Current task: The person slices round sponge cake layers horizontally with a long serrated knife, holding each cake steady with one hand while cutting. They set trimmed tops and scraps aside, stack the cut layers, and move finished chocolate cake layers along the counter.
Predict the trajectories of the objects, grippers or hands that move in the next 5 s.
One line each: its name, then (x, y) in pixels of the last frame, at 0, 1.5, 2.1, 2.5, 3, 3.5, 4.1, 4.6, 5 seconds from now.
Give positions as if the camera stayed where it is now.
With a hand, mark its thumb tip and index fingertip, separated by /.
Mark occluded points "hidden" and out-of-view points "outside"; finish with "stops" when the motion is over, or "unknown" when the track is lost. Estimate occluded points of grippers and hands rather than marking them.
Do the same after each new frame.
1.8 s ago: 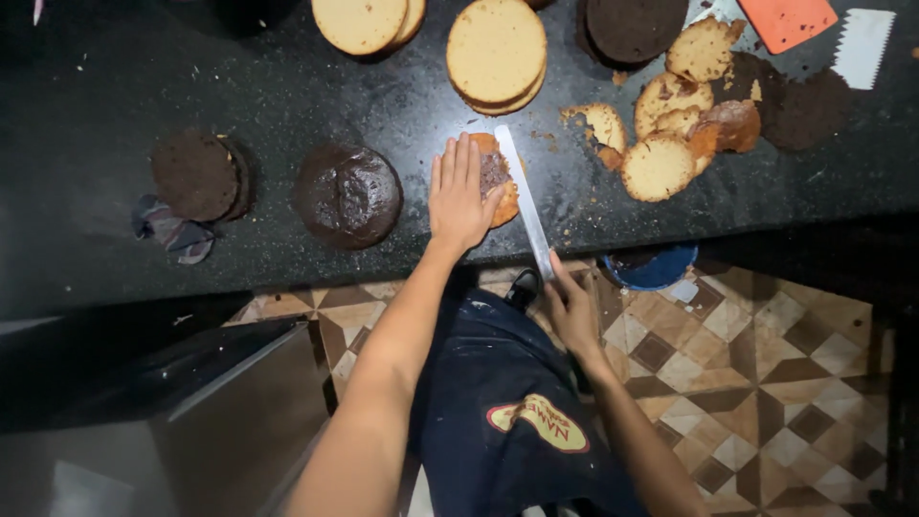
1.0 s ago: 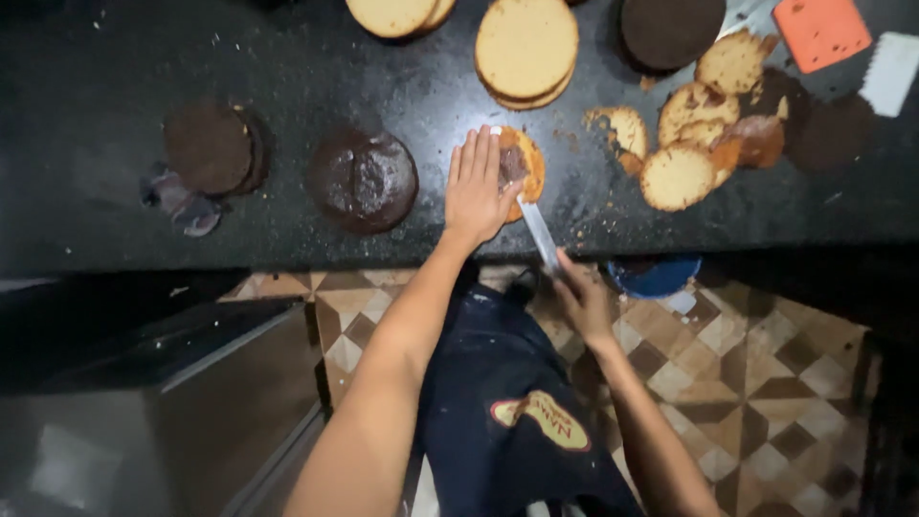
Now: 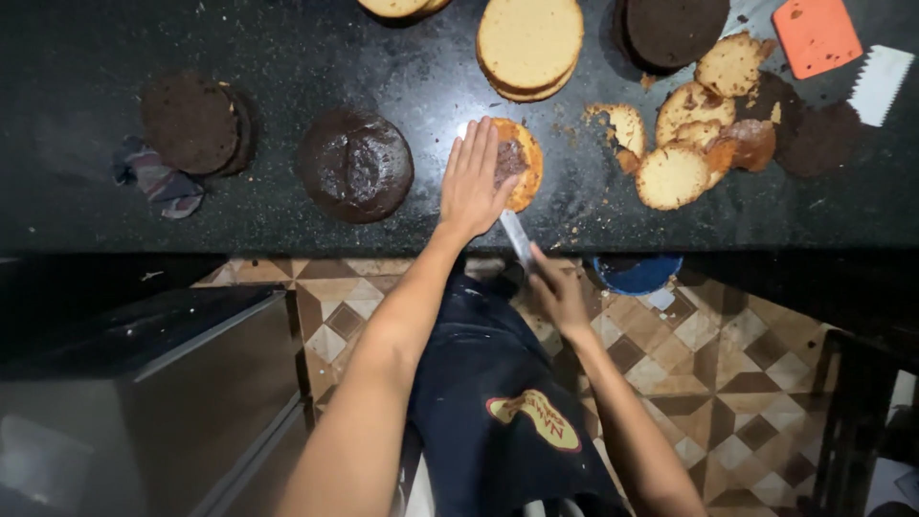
long serrated knife with wooden handle: (514, 233) (594, 237) (587, 219) (550, 223) (509, 201) (504, 192) (495, 198) (533, 176) (568, 156)
round vanilla sponge cake: (503, 165) (492, 140) outside outside stops
round chocolate sponge cake: (355, 165) (355, 165) (355, 165) (353, 139) (460, 155) (517, 153) stops
left hand: (515, 179)/(490, 125) (483, 137)/(471, 118) (278, 35)/outside (333, 128)/(304, 98) (482, 155)/(456, 97) (497, 168)/(475, 109) (540, 139)/(525, 77) (524, 139)/(514, 80) (604, 94)/(596, 45)
right hand: (532, 279)/(533, 248) (579, 289)/(598, 261) (561, 271)/(588, 245) (532, 282)/(553, 253) (507, 262)/(521, 229) (499, 248)/(509, 213) (505, 261)/(508, 240) (550, 208)/(566, 173) (552, 210)/(574, 176)

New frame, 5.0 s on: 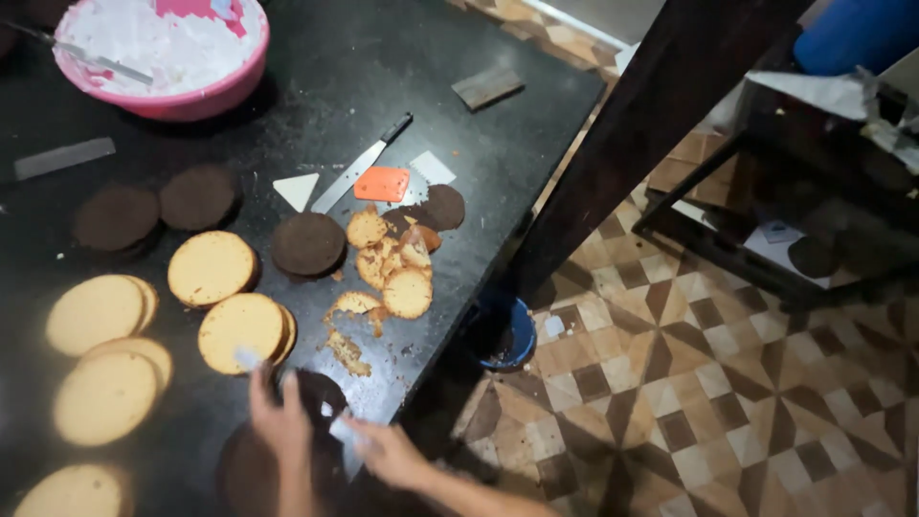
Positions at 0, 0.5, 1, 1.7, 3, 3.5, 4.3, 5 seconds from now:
long serrated knife with wooden handle: (324, 414) (342, 385) (345, 344) (365, 417) (361, 484) (355, 466) (377, 484) (360, 448)
round chocolate sponge cake: (273, 468) (266, 457) (247, 432) (223, 452) (255, 511) (295, 500) (309, 476) (311, 477)
broad chocolate cake trimming: (319, 402) (329, 337) (329, 337) (329, 337) (329, 337) (329, 337) hidden hidden
left hand: (291, 373)/(261, 362) (247, 468)/(216, 487) (251, 427)/(196, 432) (194, 467)/(190, 459) outside (305, 483)/(254, 468) (320, 457)/(276, 441) (306, 461)/(257, 458)
right hand: (359, 446)/(343, 415) (362, 413)/(351, 378) (378, 402)/(366, 392) (409, 463)/(404, 437) outside/(398, 491) (403, 513)/(390, 481) outside (399, 490)/(388, 459)

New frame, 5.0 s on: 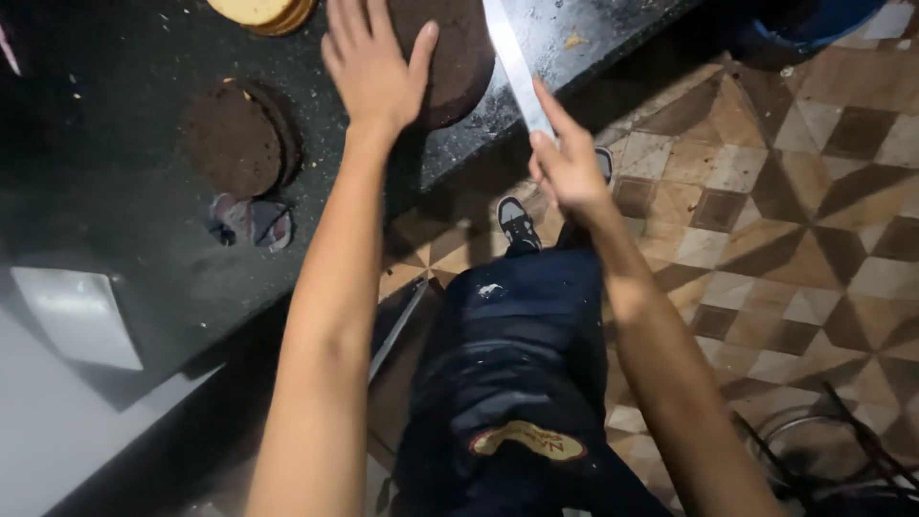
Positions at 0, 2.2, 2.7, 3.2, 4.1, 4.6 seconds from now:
long serrated knife with wooden handle: (507, 50) (510, 99) (458, 96) (423, 233) (481, 72) (496, 129)
round chocolate sponge cake: (431, 55) hidden hidden (374, 66) stops
right hand: (535, 139)/(537, 85) (525, 194)/(532, 144) (474, 153)/(475, 97) (530, 312)/(513, 276) (513, 158)/(511, 103) (529, 233)/(531, 184)

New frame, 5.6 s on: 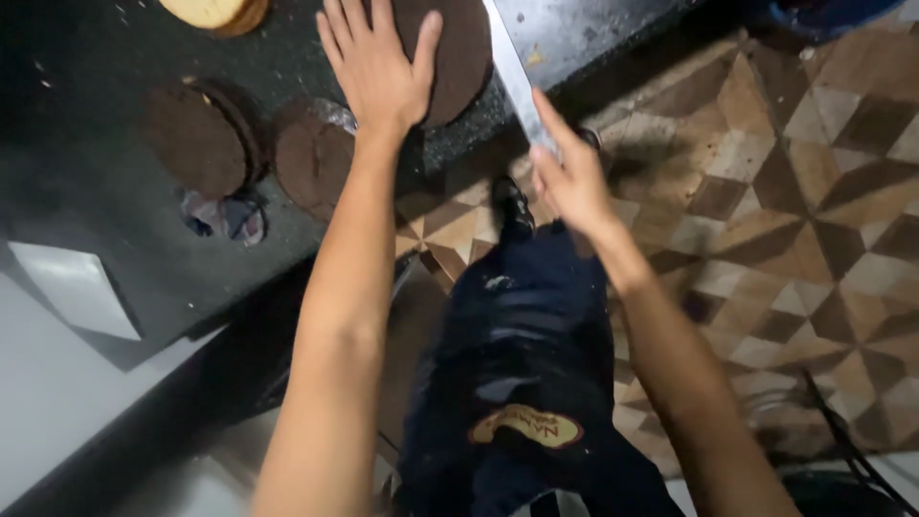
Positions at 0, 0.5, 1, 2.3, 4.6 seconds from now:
long serrated knife with wooden handle: (508, 65) (510, 65) (519, 41) (543, 115) (514, 213)
round chocolate sponge cake: (428, 55) (428, 53) (442, 75) (491, 69) (529, 55)
left hand: (436, 21)/outside (424, 31)/outside (413, 113)/(372, 92) (473, 28)/(435, 18) unknown
right hand: (533, 152)/(537, 94) (535, 141)/(532, 78) (537, 102)/(532, 37) (556, 184)/(563, 129) (583, 328)/(580, 287)

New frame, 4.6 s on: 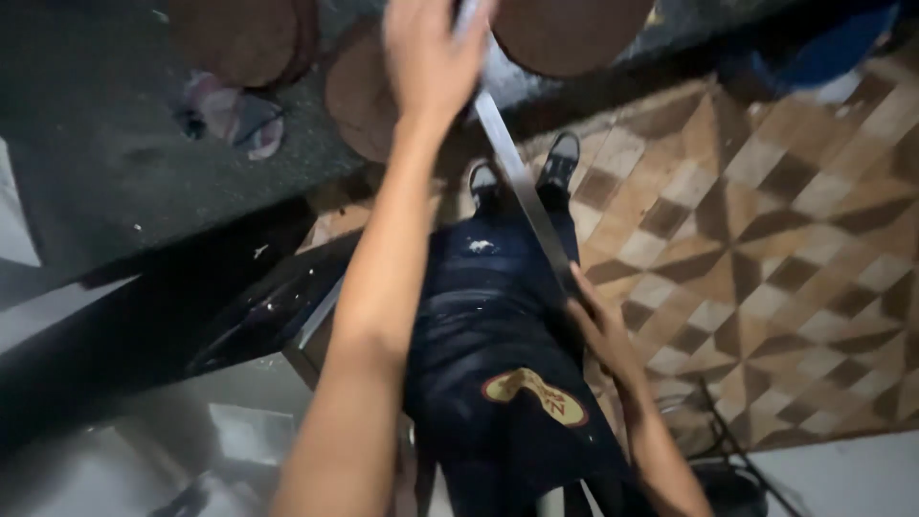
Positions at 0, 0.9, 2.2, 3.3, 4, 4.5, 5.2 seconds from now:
long serrated knife with wooden handle: (520, 180) (593, 119) outside outside hidden hidden hidden
round chocolate sponge cake: (572, 20) (572, 20) (450, 54) hidden hidden hidden hidden
chocolate sponge layer: (385, 92) (315, 143) (405, 66) hidden hidden hidden hidden
right hand: (569, 300)/(573, 260) (620, 205)/(654, 145) (482, 34)/(485, 19) outside outside outside outside

